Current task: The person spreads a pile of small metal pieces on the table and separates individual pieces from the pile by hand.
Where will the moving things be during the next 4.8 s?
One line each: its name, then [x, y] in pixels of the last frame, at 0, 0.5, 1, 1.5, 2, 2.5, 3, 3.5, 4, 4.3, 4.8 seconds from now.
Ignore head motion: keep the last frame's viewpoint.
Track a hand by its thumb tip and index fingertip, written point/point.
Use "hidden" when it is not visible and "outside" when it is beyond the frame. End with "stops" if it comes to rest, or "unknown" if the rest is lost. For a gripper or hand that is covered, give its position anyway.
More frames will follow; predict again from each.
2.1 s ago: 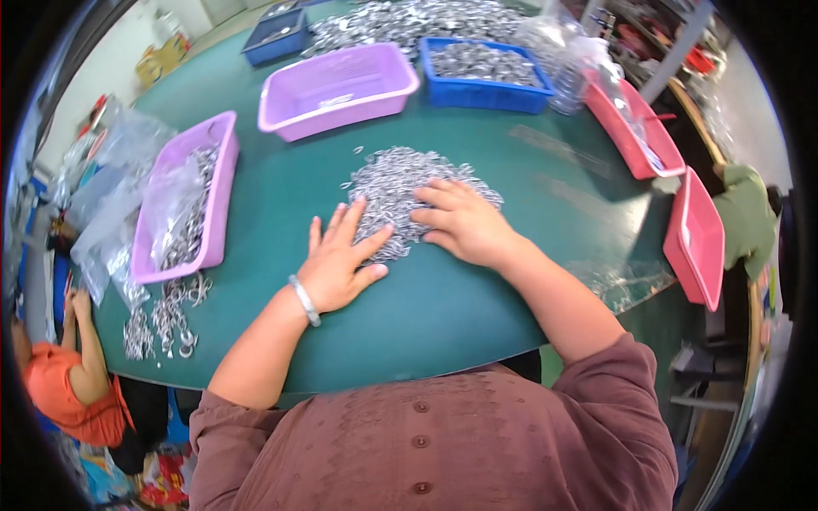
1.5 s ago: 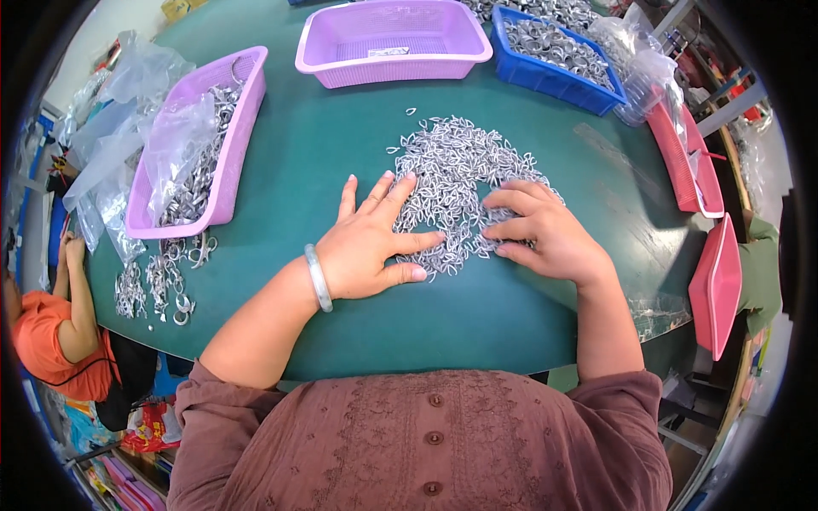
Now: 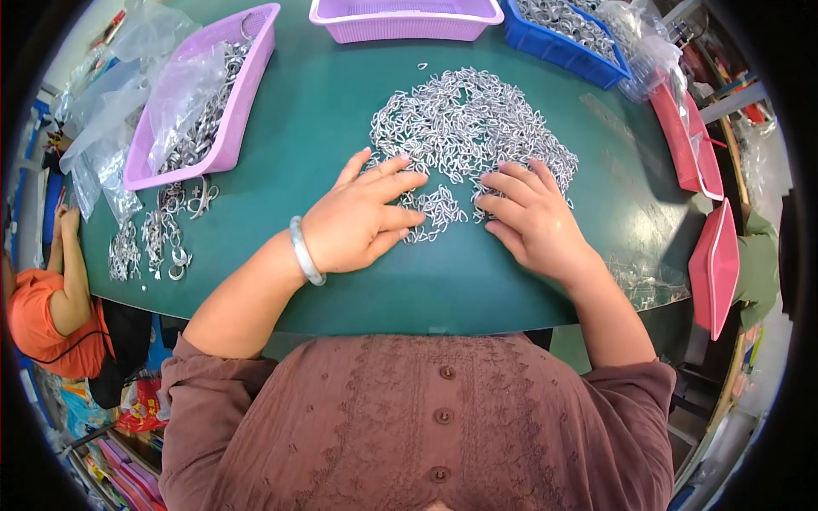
left hand: [398, 234]/[418, 220] [380, 226]/[395, 224] [382, 228]/[381, 221] [368, 230]/[376, 214] [364, 235]/[368, 212] [365, 232]/[366, 222] [358, 220]/[362, 212] [353, 225]/[356, 216] [351, 238]/[354, 231] [362, 238]/[371, 229] [381, 239]/[390, 229]
right hand: [487, 232]/[466, 199] [481, 235]/[471, 204] [462, 248]/[454, 227] [456, 255]/[447, 239] [423, 240]/[417, 227] [414, 231]/[414, 229] [421, 262]/[421, 260] [411, 244]/[391, 233] [446, 233]/[420, 221] [433, 243]/[408, 230] [462, 232]/[438, 220]

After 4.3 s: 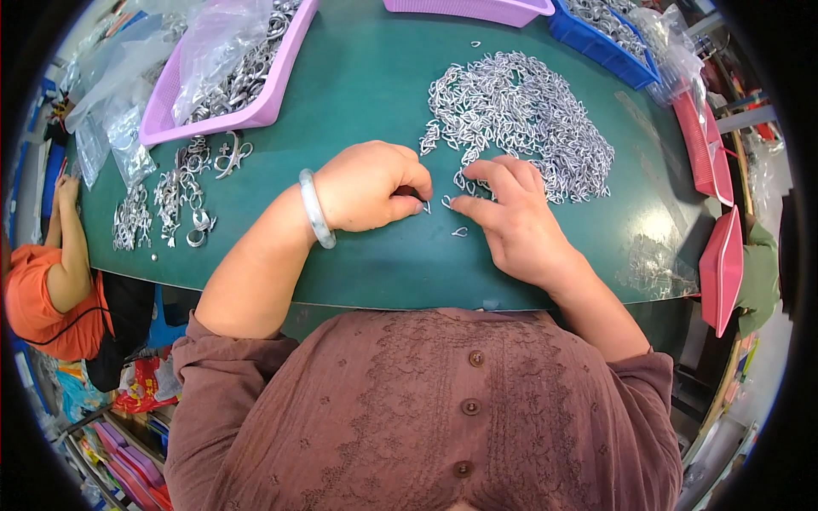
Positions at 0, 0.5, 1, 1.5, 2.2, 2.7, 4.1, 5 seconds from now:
small silver leaf-shaped metal loop: hidden hidden hidden hidden hidden hidden [517, 219] [537, 205]
left hand: [412, 206]/[421, 197] [429, 209]/[441, 199] [449, 235]/[457, 220] [463, 234]/[467, 215] [457, 233]/[463, 216] [452, 225]/[463, 212] [508, 226]/[506, 221] [524, 210]/[521, 209]
right hand: [484, 217]/[460, 201] [512, 208]/[491, 193] [496, 228]/[495, 218] [487, 231]/[488, 221] [489, 242]/[492, 241] [493, 240]/[490, 232] [522, 223]/[522, 220] [543, 211]/[548, 207]

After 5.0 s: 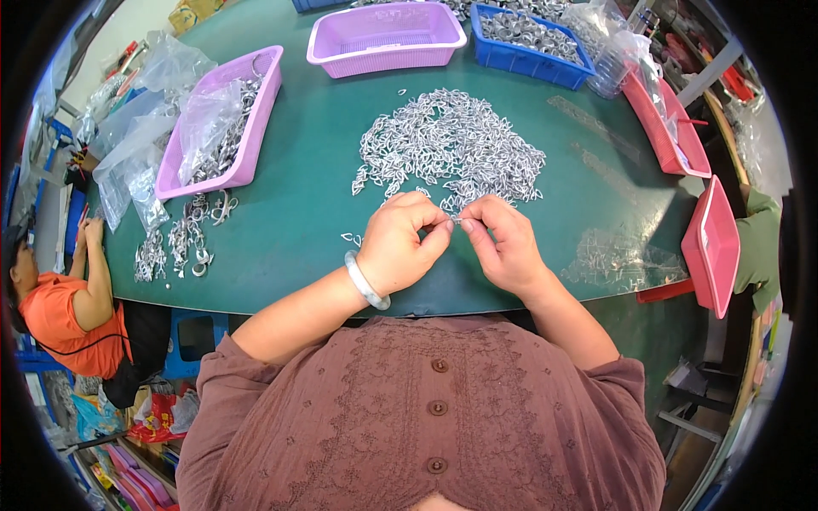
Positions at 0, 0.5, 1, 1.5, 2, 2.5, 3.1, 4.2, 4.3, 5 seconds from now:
small silver leaf-shaped metal loop: [456, 220] [456, 213] [458, 213] [453, 212] [450, 213] [451, 199] [430, 155] [421, 161] stops
left hand: [446, 226]/[444, 226] [449, 219]/[449, 217] [447, 222]/[447, 222] [445, 217]/[448, 210] [442, 216]/[446, 210] [443, 201]/[444, 202] [423, 163]/[421, 163] [414, 164]/[416, 166] [414, 165]/[417, 166] [422, 179]/[413, 177]
right hand: [461, 224]/[464, 219] [462, 219]/[458, 213] [463, 215]/[462, 212] [459, 222]/[462, 218] [453, 223]/[458, 218] [458, 201]/[455, 200] [432, 158]/[429, 159] [422, 170]/[423, 165] stops

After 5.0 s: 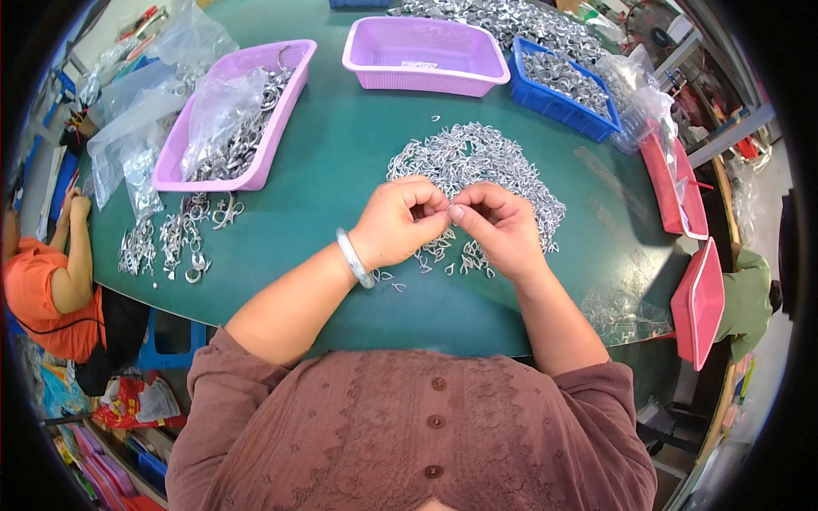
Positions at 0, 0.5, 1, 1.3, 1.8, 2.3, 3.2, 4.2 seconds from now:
small silver leaf-shaped metal loop: [451, 204] [477, 192] [464, 208] [460, 212] [459, 211] [459, 212] [453, 214] hidden
left hand: [450, 219]/[441, 216] [454, 236]/[448, 233] [448, 219]/[445, 213] [447, 220]/[442, 207] [450, 217]/[439, 189] [450, 215]/[438, 186] [449, 219]/[443, 185] [399, 175]/[397, 171]
right hand: [451, 211]/[450, 205] [483, 186]/[477, 190] [477, 205]/[476, 193] [471, 211]/[469, 199] unknown

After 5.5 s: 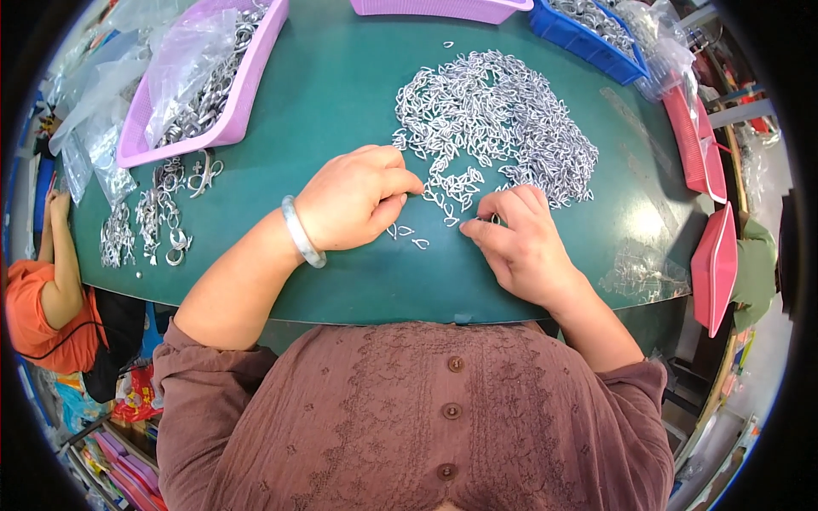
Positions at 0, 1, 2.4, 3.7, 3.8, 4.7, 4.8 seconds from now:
left hand: [395, 199]/[417, 192] [394, 204]/[424, 202] [417, 183]/[420, 180] [401, 211]/[413, 201] [403, 214]/[419, 207] [419, 220]/[457, 219] [419, 220]/[456, 217]
right hand: [481, 239]/[468, 230] [479, 233]/[461, 218] [474, 204]/[458, 187] [508, 221]/[486, 208] [507, 224]/[485, 211] [507, 248]/[484, 231] [508, 253]/[483, 236]

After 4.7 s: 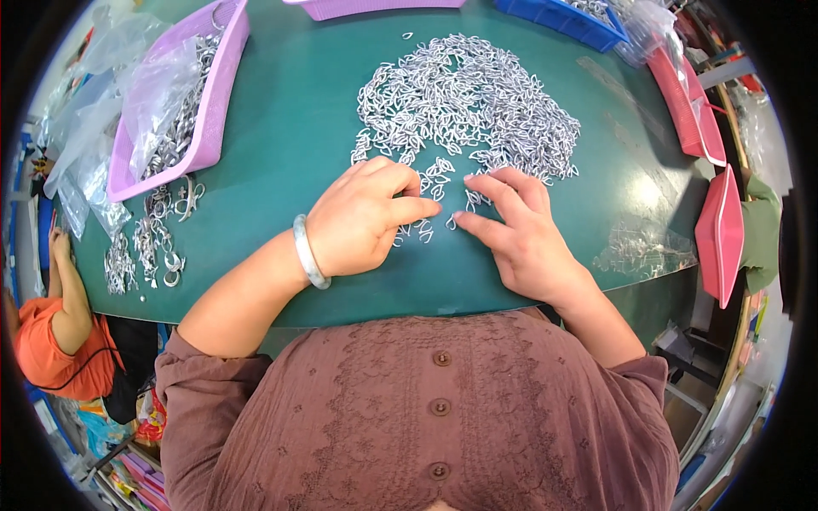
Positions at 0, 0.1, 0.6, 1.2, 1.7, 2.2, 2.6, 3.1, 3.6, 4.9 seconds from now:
left hand: [394, 218]/[432, 212] [394, 217]/[431, 210] [397, 218]/[428, 215] [399, 215]/[430, 212] [400, 210]/[436, 203] [384, 194]/[416, 185] [388, 191]/[412, 179] [402, 195]/[410, 179] [398, 212]/[402, 186] [410, 195]/[434, 176]
right hand: [490, 235]/[463, 221] [491, 241]/[461, 226] [505, 229]/[485, 216] [496, 238]/[473, 224] [500, 220]/[475, 203] [482, 192]/[458, 178] [483, 191]/[462, 181] [476, 197]/[453, 185] [468, 208]/[438, 196] [478, 183]/[453, 172]

